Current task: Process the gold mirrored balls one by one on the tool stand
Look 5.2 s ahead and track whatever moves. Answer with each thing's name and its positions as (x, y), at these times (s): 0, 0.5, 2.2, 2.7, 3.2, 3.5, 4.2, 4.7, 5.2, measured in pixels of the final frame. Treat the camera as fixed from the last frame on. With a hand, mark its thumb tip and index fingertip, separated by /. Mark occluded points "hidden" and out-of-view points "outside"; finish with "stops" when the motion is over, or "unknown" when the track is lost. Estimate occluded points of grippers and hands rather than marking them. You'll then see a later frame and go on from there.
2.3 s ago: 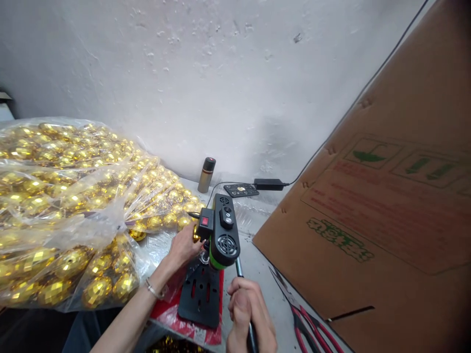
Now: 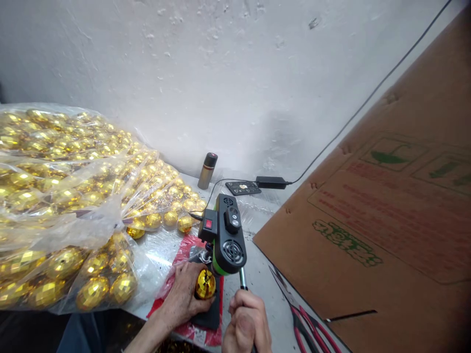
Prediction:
gold mirrored ball: (205, 284) (206, 284) (199, 348) hidden hidden hidden hidden hidden hidden
gold mirrored ball: (185, 224) (185, 224) (179, 244) (192, 275) (203, 281) (204, 282) stops
drill press lever with black grip: (247, 312) (248, 314) (255, 317) (255, 320) (256, 320) (250, 318) (247, 313) stops
left hand: (206, 297)/(208, 273) (208, 299)/(209, 273) (181, 237)/(181, 238) (197, 281)/(191, 262) (207, 292)/(206, 267) (208, 295)/(206, 269) stops
right hand: (241, 309)/(225, 324) (244, 308)/(228, 325) (245, 296)/(232, 321) (249, 297)/(234, 315) (249, 296)/(236, 321) (246, 303)/(230, 322) (242, 307)/(226, 322) stops

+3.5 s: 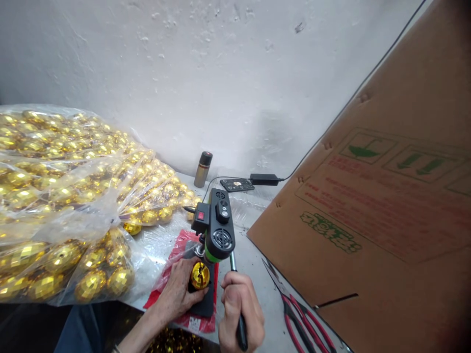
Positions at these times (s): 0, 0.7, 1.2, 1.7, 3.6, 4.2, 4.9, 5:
gold mirrored ball: hidden hidden hidden hidden (167, 227) (192, 268) (195, 272) (197, 273)
left hand: (203, 288)/(202, 264) (202, 290)/(204, 266) (201, 291)/(203, 265) (202, 291)/(204, 264) (170, 230)/(168, 222) (196, 275)/(193, 253) (202, 282)/(200, 259) (202, 282)/(201, 260)
right hand: (234, 286)/(220, 304) (231, 291)/(217, 306) (231, 292)/(218, 308) (233, 294)/(218, 310) (233, 279)/(219, 302) (234, 278)/(222, 294) (234, 279)/(224, 297) (234, 278)/(224, 298)

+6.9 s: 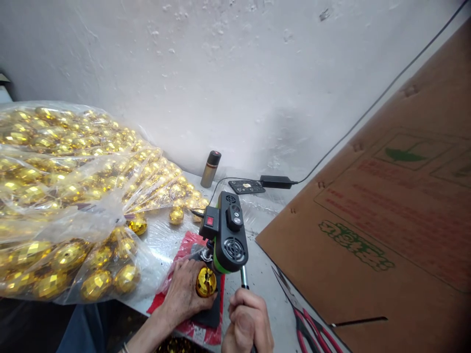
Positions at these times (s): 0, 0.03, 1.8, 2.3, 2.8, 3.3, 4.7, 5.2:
gold mirrored ball: (206, 282) (206, 282) (202, 311) hidden hidden hidden hidden hidden
gold mirrored ball: (177, 216) (177, 216) (177, 216) (178, 216) (186, 260) (198, 288) hidden (208, 283)
drill press lever with black grip: (249, 311) (249, 311) (260, 311) (262, 310) (264, 310) (261, 314) (266, 315) (267, 316)
left hand: (210, 293)/(207, 275) (210, 293)/(207, 275) (200, 330)/(199, 276) (182, 223)/(178, 210) (194, 250)/(192, 248) (198, 294)/(202, 264) unknown
right hand: (244, 306)/(223, 320) (244, 306)/(223, 320) (256, 283)/(236, 305) unknown

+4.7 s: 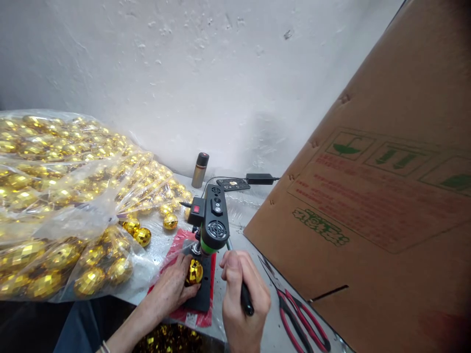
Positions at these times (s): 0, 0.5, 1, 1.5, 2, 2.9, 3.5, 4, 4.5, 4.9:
gold mirrored ball: hidden (197, 268) (195, 270) (196, 270) (194, 271) (193, 270) (194, 273) (171, 315) hidden hidden
gold mirrored ball: (143, 236) (143, 236) (143, 236) (143, 236) (143, 236) (143, 236) (143, 236) (147, 236) (177, 253) (191, 266)
drill press lever with black grip: (239, 279) (240, 280) (236, 285) (231, 289) (231, 290) (227, 290) (240, 279) (234, 284) (239, 277) (237, 280)
right hand: (234, 256)/(221, 279) (234, 256)/(222, 280) (228, 266)/(218, 287) (227, 281)/(212, 294) (226, 283)/(212, 295) (224, 285)/(210, 299) (231, 265)/(219, 285) (228, 270)/(214, 283) (235, 254)/(221, 280) (234, 258)/(219, 280)

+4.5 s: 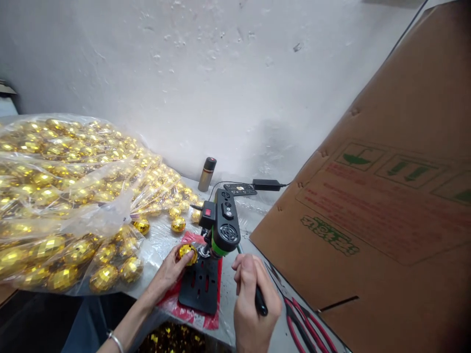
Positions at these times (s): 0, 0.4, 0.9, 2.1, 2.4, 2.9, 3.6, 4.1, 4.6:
gold mirrored ball: (186, 255) (199, 269) (203, 272) (205, 274) (205, 274) (205, 275) (192, 300) hidden hidden
gold mirrored ball: hidden hidden hidden hidden hidden (160, 233) (160, 233) (177, 251) (200, 271)
drill press lever with black grip: (251, 280) (250, 283) (249, 286) (241, 292) (240, 292) (232, 292) (248, 284) stops
left hand: (193, 249)/(190, 246) (203, 282)/(202, 258) (205, 283)/(207, 262) (206, 290)/(207, 270) (207, 290)/(207, 270) (210, 291)/(209, 270) (194, 296)/(188, 256) (184, 253)/(183, 240) (201, 284)/(202, 260)
right hand: (247, 258)/(233, 283) (246, 262)/(232, 282) (243, 268)/(231, 286) (236, 287)/(222, 300) (238, 285)/(224, 303) (229, 292)/(216, 301) (242, 262)/(229, 277) (241, 268)/(229, 285) (243, 266)/(231, 284)

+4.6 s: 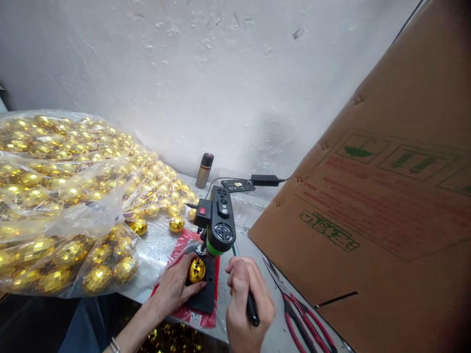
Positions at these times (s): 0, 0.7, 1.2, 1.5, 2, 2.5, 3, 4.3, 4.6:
gold mirrored ball: (177, 225) (177, 225) (177, 225) (177, 225) (177, 225) (177, 225) (177, 225) (183, 246) (187, 260)
drill press lever with black grip: (244, 285) (243, 288) (236, 290) (237, 291) (236, 291) (236, 291) (222, 292) (247, 288) (245, 288)
left hand: (198, 282)/(199, 257) (206, 284)/(202, 267) (204, 286)/(203, 269) (202, 286)/(203, 269) (203, 285)/(203, 265) (205, 284)/(205, 265) (207, 285)/(206, 266) (184, 238)/(181, 236) (192, 260)/(186, 249)
right hand: (238, 266)/(226, 284) (235, 270)/(224, 289) (232, 285)/(217, 299) (230, 287)/(216, 300) (230, 286)/(216, 298) (232, 284)/(219, 298) (220, 293)/(209, 299) (239, 265)/(226, 287) (239, 266)/(225, 284)

